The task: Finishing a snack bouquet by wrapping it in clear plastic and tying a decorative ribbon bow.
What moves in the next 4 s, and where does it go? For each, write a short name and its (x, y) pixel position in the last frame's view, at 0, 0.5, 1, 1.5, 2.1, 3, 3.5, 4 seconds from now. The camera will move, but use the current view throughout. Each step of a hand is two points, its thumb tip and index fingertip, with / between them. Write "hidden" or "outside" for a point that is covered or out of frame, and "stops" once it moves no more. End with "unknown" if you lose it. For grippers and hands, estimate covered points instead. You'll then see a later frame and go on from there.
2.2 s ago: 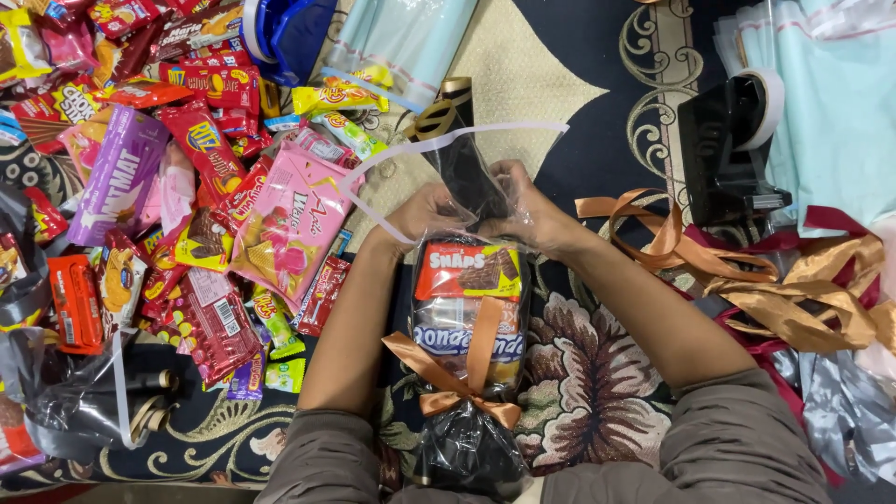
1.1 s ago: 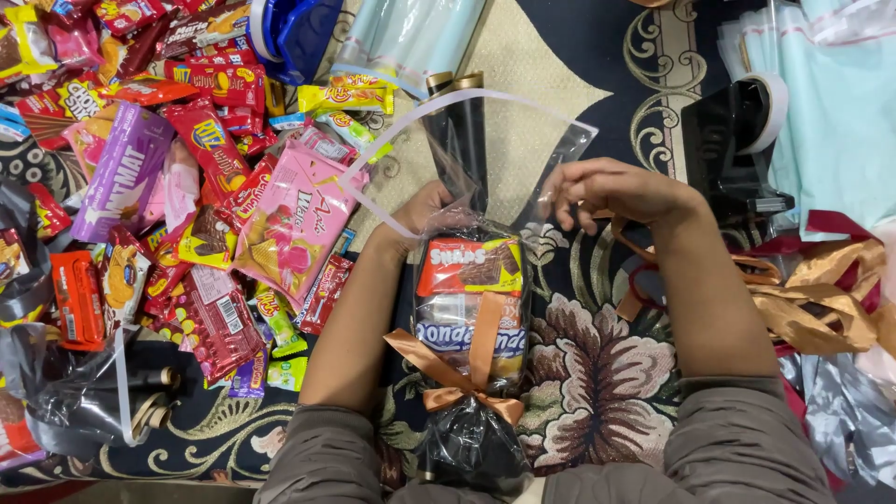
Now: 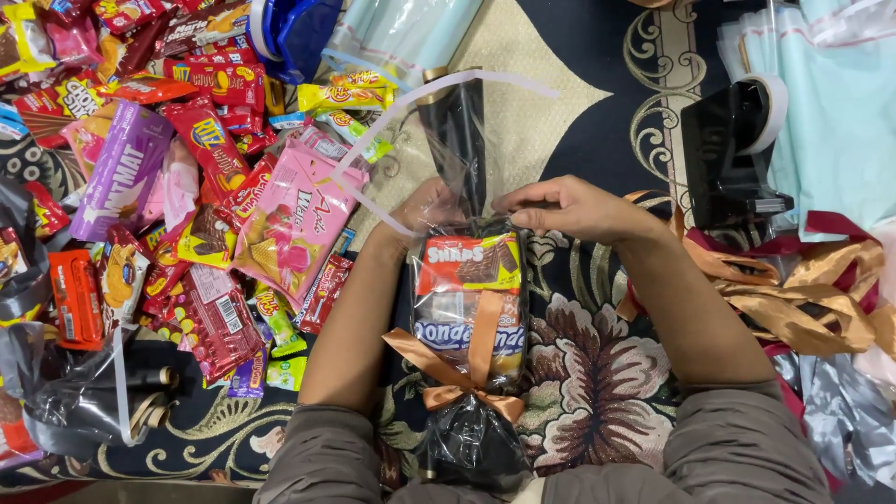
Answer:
left hand: (469, 222)/(458, 217) (475, 216)/(463, 212) (479, 220)/(486, 198) (489, 221)/(486, 192) (476, 220)/(473, 202) (478, 216)/(478, 172) (478, 224)/(478, 184) (457, 211)/(471, 189)
right hand: (512, 215)/(494, 202) (504, 216)/(495, 202) (499, 221)/(497, 213) (484, 230)/(499, 234) (483, 223)/(524, 240) (478, 235)/(506, 246) (467, 238)/(479, 239) (471, 233)/(474, 229)

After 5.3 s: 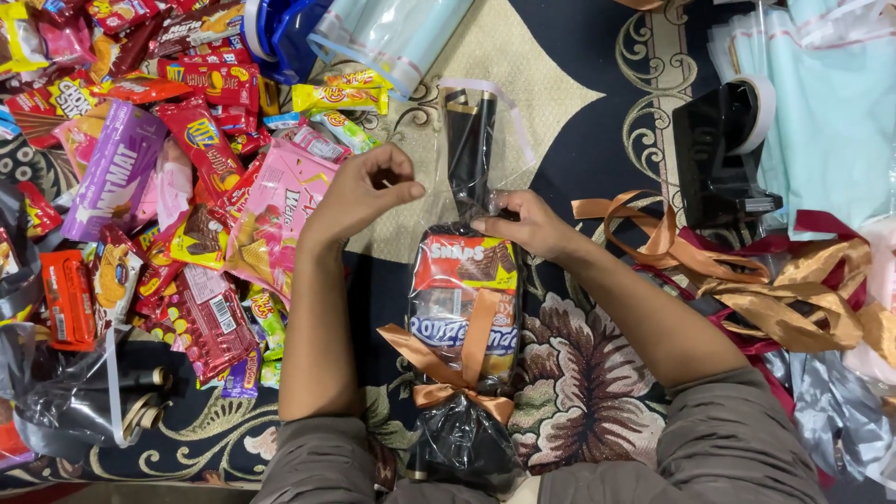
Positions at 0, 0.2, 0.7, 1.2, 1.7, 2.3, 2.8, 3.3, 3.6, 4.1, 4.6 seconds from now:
snack bouquet in clear plastic: (465, 286) (466, 286) (461, 283) (462, 281) (465, 284) (468, 283) (470, 271) (472, 270) (476, 271) (480, 276) (480, 279)
left hand: (425, 192)/(409, 179) (465, 188)/(448, 184) (434, 197)/(433, 194) (458, 223)/(454, 200) (464, 226)/(462, 208) (471, 212)/(459, 204) (470, 203)/(463, 190) (473, 211)/(475, 179) (480, 209)/(481, 175) (487, 216)/(478, 170) (489, 218)/(487, 168)
right hand: (467, 234)/(481, 238) (467, 233)/(476, 238) (467, 226)/(470, 229) (468, 227)/(479, 231) (469, 230)/(482, 231) (504, 203)/(499, 214) (483, 199)/(477, 209) (485, 197)/(515, 171) (507, 197)/(522, 144) (572, 113)/(552, 140) (421, 147)/(431, 107)

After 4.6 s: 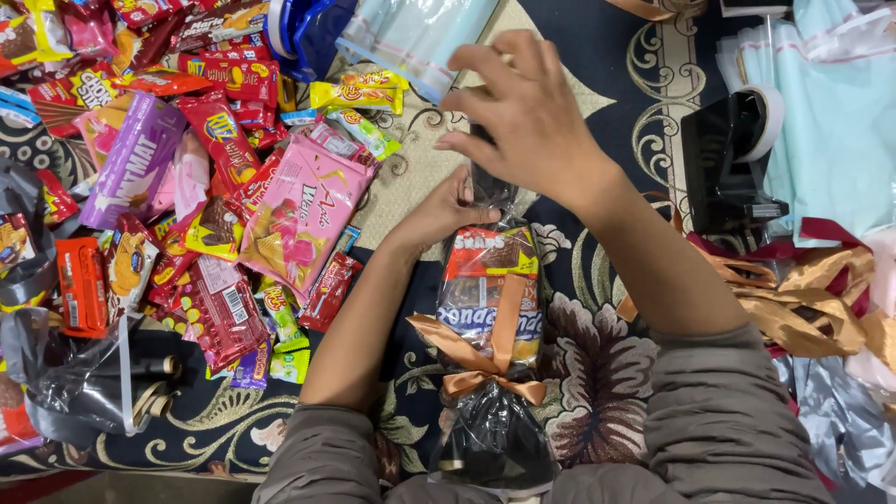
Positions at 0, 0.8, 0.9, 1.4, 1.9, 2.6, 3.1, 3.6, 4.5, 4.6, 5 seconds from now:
left hand: (500, 215)/(499, 166) (499, 214)/(501, 171) (498, 214)/(502, 166) (495, 214)/(497, 168) (494, 218)/(502, 194) (496, 199)/(498, 192) (481, 198)/(490, 202) (486, 203)/(446, 185) (482, 207)/(481, 200) (487, 214)/(486, 202) (490, 209)/(481, 177)
right hand: (438, 142)/(451, 103) (477, 77)/(498, 69) (501, 99)/(525, 86) (556, 99)/(570, 91) (529, 55)/(513, 96) (500, 212)/(513, 202) (483, 217)/(501, 210) (485, 212)/(501, 209) (494, 205)/(512, 198) (496, 204)/(513, 197) (500, 200)/(523, 181)

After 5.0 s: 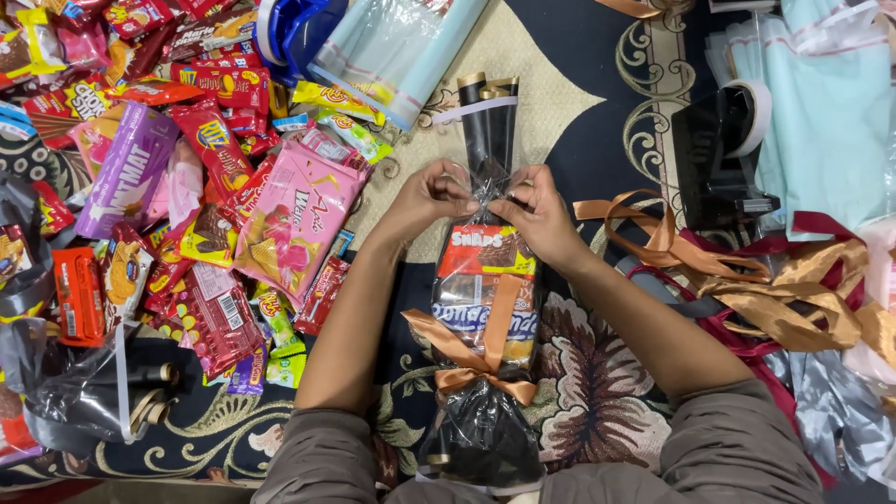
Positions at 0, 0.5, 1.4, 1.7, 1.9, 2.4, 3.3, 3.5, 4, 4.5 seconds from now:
long orange satin ribbon: (661, 241) (661, 241) (661, 241) (661, 241) (661, 241) (661, 241) (661, 241) (639, 242) (634, 217) (489, 226)
left hand: (482, 212)/(472, 181) (484, 212)/(471, 202) (477, 214)/(477, 196) (477, 215)/(484, 197) (477, 218)/(478, 211) (481, 217)/(481, 201) (481, 218)/(485, 188) (469, 216)/(470, 196) (477, 214)/(451, 205) (477, 212)/(462, 199)
right hand: (490, 203)/(512, 185) (486, 210)/(502, 191) (479, 213)/(493, 211) (511, 199)/(507, 210) (553, 125)/(541, 91) (519, 117)/(519, 87) (617, 203)/(615, 184) (603, 214)/(614, 207) (655, 109)/(669, 99) (510, 193)/(497, 180)

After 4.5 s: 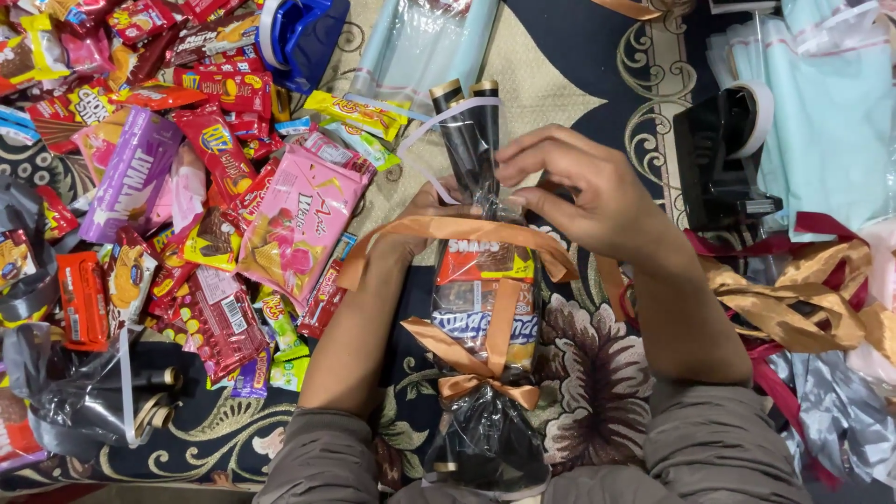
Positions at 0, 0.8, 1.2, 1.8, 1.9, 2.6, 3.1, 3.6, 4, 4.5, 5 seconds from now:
long orange satin ribbon: (504, 232) (493, 259) (481, 215) (464, 215) (462, 217) (475, 210) (487, 211) (484, 222) (490, 223) (518, 208) (415, 192)
left hand: (478, 214)/(463, 201) (478, 213)/(471, 202) (478, 198)/(474, 205) (476, 218)/(471, 202) (479, 216)/(469, 204) (472, 210)/(474, 203) (467, 195)/(469, 197) (458, 234)/(468, 203) (474, 230)/(477, 207) (460, 232)/(461, 211) (471, 226)/(471, 209)
right hand: (513, 195)/(500, 182) (529, 272)/(542, 247) (507, 227)/(518, 228) (495, 220)/(497, 223) (492, 225)/(497, 224) (502, 210)/(500, 211) (516, 219)/(518, 224) (519, 224)/(520, 230) (525, 231)/(524, 236) (519, 206)/(524, 209) (511, 192)/(517, 199)

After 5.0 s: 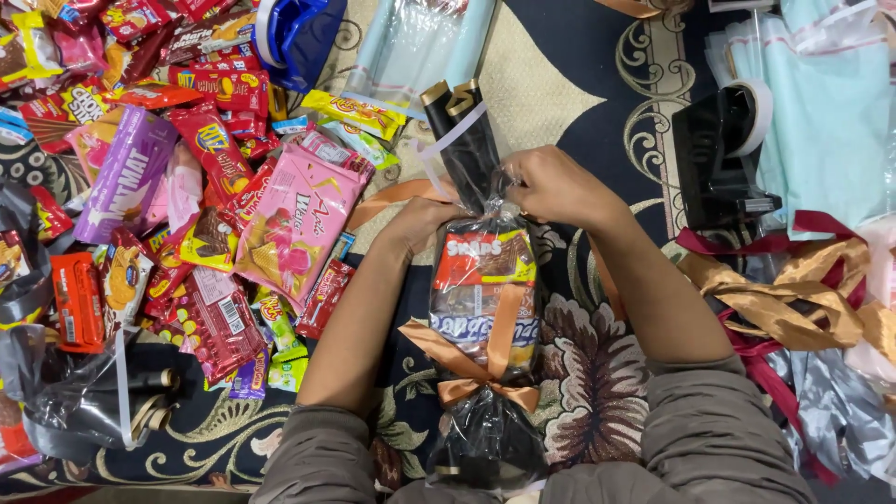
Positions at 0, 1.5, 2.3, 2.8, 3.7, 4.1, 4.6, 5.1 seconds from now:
long orange satin ribbon: (414, 189) (543, 165) (384, 199) (450, 188) (498, 227) (443, 183) (449, 187) (523, 214)
left hand: (470, 224)/(470, 207) (473, 211)/(473, 213) (490, 217)/(480, 215) (504, 222)/(499, 210) (487, 213)/(483, 199) (485, 214)/(474, 203) (471, 206)/(471, 201) (479, 192)/(474, 208)
right hand: (510, 190)/(516, 197) (578, 155)/(584, 149) (415, 174)/(398, 169) (545, 270)/(541, 282) (544, 249)/(550, 259) (541, 281)/(541, 294) (560, 282)/(571, 284) (612, 195)/(609, 196)

